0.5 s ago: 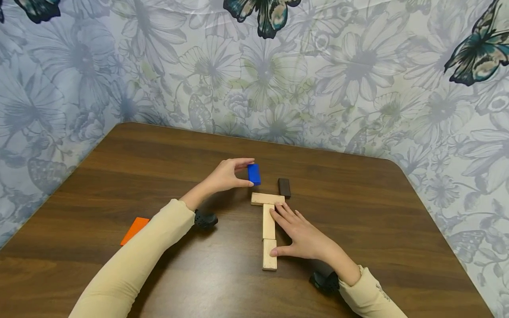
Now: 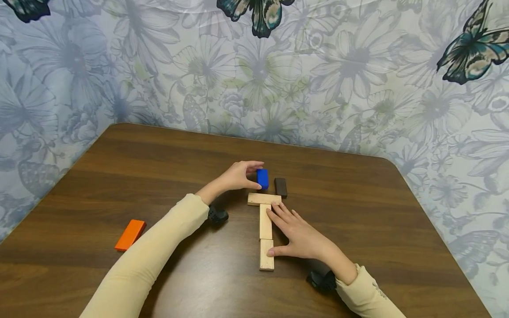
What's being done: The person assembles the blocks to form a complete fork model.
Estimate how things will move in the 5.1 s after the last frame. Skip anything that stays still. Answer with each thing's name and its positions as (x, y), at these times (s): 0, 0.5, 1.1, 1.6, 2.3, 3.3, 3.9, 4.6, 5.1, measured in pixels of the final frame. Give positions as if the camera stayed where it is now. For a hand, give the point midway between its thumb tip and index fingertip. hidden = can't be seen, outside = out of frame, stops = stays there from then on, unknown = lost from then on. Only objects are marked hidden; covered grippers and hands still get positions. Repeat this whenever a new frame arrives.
orange block: (130, 235) (130, 235) (130, 235) (130, 235) (130, 235) (130, 235) (130, 235) (136, 227) (139, 218)

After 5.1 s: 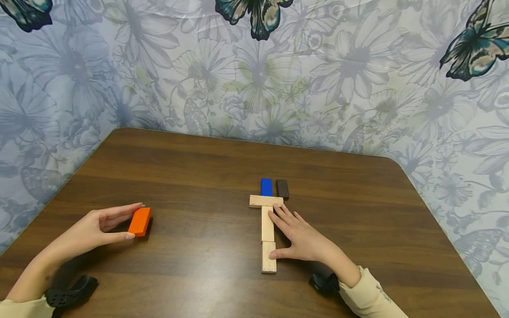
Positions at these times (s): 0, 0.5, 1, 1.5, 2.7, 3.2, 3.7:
orange block: (140, 222) (174, 191) (235, 172) (248, 175) (247, 178) (249, 180) hidden
left hand: (131, 218) (167, 189) (227, 171) (241, 172) stops

